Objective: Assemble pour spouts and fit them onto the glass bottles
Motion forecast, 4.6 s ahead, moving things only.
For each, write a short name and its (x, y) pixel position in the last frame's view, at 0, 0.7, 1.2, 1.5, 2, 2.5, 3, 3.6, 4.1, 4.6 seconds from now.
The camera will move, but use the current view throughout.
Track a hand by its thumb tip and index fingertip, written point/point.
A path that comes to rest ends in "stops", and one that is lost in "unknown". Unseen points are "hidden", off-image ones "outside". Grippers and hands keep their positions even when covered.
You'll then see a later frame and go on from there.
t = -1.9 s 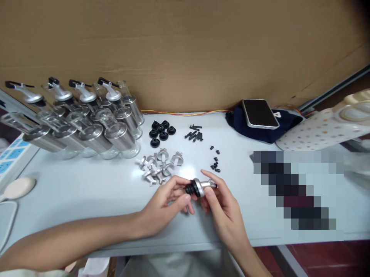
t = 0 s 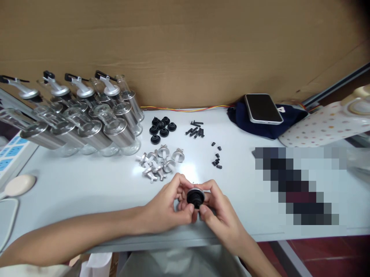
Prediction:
silver pour spout with black stopper: (195, 197) (194, 199) (195, 198) (195, 198) (197, 201) (200, 192) (198, 190) (198, 184) (193, 189) (197, 192)
left hand: (197, 212)/(192, 193) (190, 213)/(188, 197) (194, 201)/(194, 189) (198, 209)/(196, 193) (195, 200)/(198, 198) (191, 195)/(201, 186) (189, 194)/(202, 184) (193, 198)/(196, 183) (196, 199)/(205, 184) (197, 206)/(209, 192)
right hand: (198, 202)/(194, 195) (194, 206)/(192, 202) (196, 205)/(196, 198) (198, 208)/(195, 193) (199, 213)/(200, 202) (202, 201)/(200, 188) (198, 201)/(199, 185) (198, 194)/(200, 184) (200, 196)/(197, 192) (209, 137)/(207, 137)

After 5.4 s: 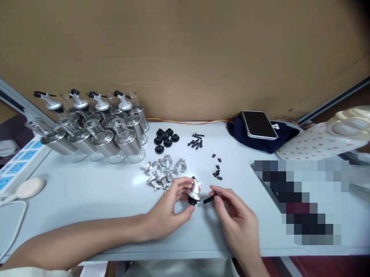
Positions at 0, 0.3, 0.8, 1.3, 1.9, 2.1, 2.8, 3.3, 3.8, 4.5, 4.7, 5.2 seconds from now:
silver pour spout with black stopper: (194, 195) (199, 202) (199, 210) (200, 210) (198, 202) (199, 203) (196, 192) (200, 198) (195, 201) (198, 199) stops
black spout lever: (209, 199) (217, 195) (208, 196) (206, 194) (199, 184) (200, 187) (197, 176) (199, 183) (200, 190) (195, 183) (200, 178) (198, 182)
left hand: (193, 208)/(193, 182) (194, 215)/(202, 186) (193, 221)/(205, 185) (196, 222)/(207, 187) (199, 216)/(200, 180) (200, 220)/(200, 183) (197, 208)/(193, 189) (191, 197)/(201, 192) (188, 193)/(200, 198) (192, 198)/(202, 193) (192, 197)/(200, 191) (191, 198)/(200, 195)
right hand: (219, 194)/(212, 188) (219, 192)/(216, 186) (212, 198)/(207, 195) (208, 201)/(206, 195) (195, 207)/(201, 183) (196, 208)/(200, 190) (202, 206)/(201, 190) (208, 202)/(202, 197) (202, 207)/(201, 211) (198, 208)/(201, 198) (201, 207)/(205, 196) (198, 210)/(198, 193)

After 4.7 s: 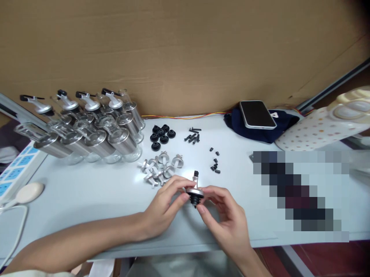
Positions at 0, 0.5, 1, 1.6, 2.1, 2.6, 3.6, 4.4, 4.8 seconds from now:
silver pour spout with black stopper: (195, 192) (195, 194) (195, 195) (203, 189) (209, 188) (226, 188) (250, 152) (211, 161) (210, 160)
black spout lever: (196, 174) (193, 178) (192, 179) (205, 180) (214, 177) (232, 177) (283, 129) (220, 139) (216, 138)
glass bottle with steel sleeve: (123, 142) (123, 142) (123, 142) (123, 142) (122, 144) (165, 184) (197, 181) (196, 183) (194, 187)
left hand: (187, 193)/(196, 186) (187, 194)/(196, 190) (188, 197)/(196, 192) (111, 117)/(106, 97) (118, 128)/(113, 120) (177, 177)/(133, 118) (206, 187)/(208, 147) (202, 189)/(210, 153) (199, 186)/(205, 158)
right hand: (197, 203)/(200, 191) (194, 206)/(194, 189) (195, 207)/(194, 195) (205, 198)/(200, 198) (209, 197)/(208, 195) (227, 197)/(219, 189) (222, 187)/(260, 139) (209, 177)/(199, 157) (210, 177)/(196, 161)

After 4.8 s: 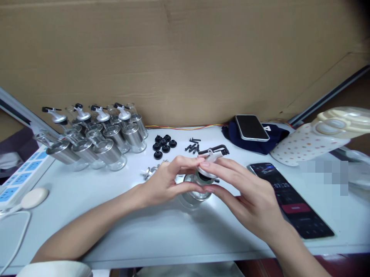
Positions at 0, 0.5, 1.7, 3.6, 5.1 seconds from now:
silver pour spout with black stopper: (209, 167) (208, 168) (207, 173) (86, 203) hidden
black spout lever: (214, 148) (213, 148) (212, 164) hidden hidden
glass bottle with steel sleeve: (195, 192) (196, 192) (196, 193) (100, 215) hidden
left hand: (199, 192)/(205, 165) (200, 192)/(206, 166) (202, 189)/(205, 183) (87, 209)/(99, 201) unknown
right hand: (209, 182)/(197, 168) (209, 182)/(195, 166) (214, 183)/(194, 178) (92, 218)/(84, 219) (41, 140)/(28, 137)

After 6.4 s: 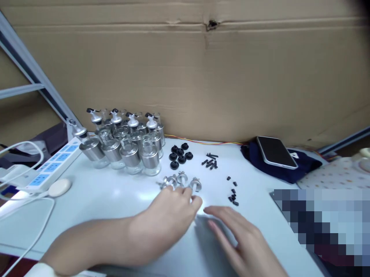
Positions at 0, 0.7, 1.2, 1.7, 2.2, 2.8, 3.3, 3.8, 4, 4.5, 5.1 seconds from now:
small black spout cap: (236, 203) (236, 203) (236, 203) (236, 203) (236, 203) (236, 203) (237, 210) (238, 216) (238, 215) (237, 216) (230, 206)
left hand: (185, 202)/(193, 203) (219, 223)/(218, 225) (229, 238)/(230, 221) (229, 240)/(230, 222) (226, 234)/(229, 224) (230, 236)/(226, 218) (228, 236)/(234, 221) (229, 246)/(226, 206) (228, 242)/(230, 210) (229, 243)/(232, 212) (231, 239)/(227, 206)
right hand: (214, 219)/(203, 214) (227, 230)/(226, 216) (231, 226)/(226, 220) (231, 225)/(223, 219) (252, 214)/(247, 209) (241, 212)/(238, 208) (241, 212)/(238, 210) (243, 219)/(238, 216) (243, 220)/(238, 216) (242, 221)/(238, 217) (230, 229)/(232, 208)

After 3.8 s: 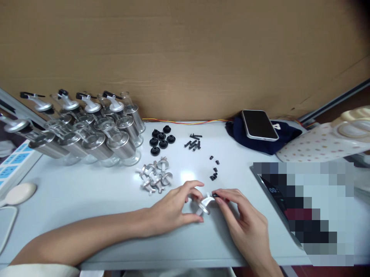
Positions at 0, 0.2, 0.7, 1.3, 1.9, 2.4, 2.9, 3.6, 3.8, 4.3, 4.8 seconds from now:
silver pour spout: (204, 204) (204, 203) (203, 204) (200, 199) (201, 202) (203, 205) (203, 204) (224, 203) (229, 203) (233, 202) (216, 204)
small black spout cap: (215, 195) (215, 195) (214, 196) (208, 187) (210, 191) (210, 192) (213, 194) (239, 202) (244, 202) (252, 205) (231, 213)
black ribbed stopper: (155, 151) (155, 151) (155, 151) (155, 151) (155, 151) (155, 151) (155, 151) (156, 150) (156, 148) (203, 204) (200, 201)
left hand: (205, 224)/(205, 187) (204, 221)/(208, 191) (205, 222)/(210, 192) (207, 219)/(205, 188) (205, 220)/(207, 191) (207, 224)/(209, 191) (206, 219)/(213, 188) (156, 150)/(156, 150) (154, 147)/(156, 147) (200, 214)/(205, 209) (200, 209)/(197, 202)
right hand: (219, 199)/(214, 197) (219, 199)/(214, 197) (218, 201)/(213, 198) (206, 211)/(208, 190) (209, 207)/(210, 195) (211, 207)/(210, 198) (213, 213)/(205, 209) (228, 211)/(223, 211) (231, 212)/(231, 210) (232, 206)/(245, 194) (220, 207)/(219, 206)

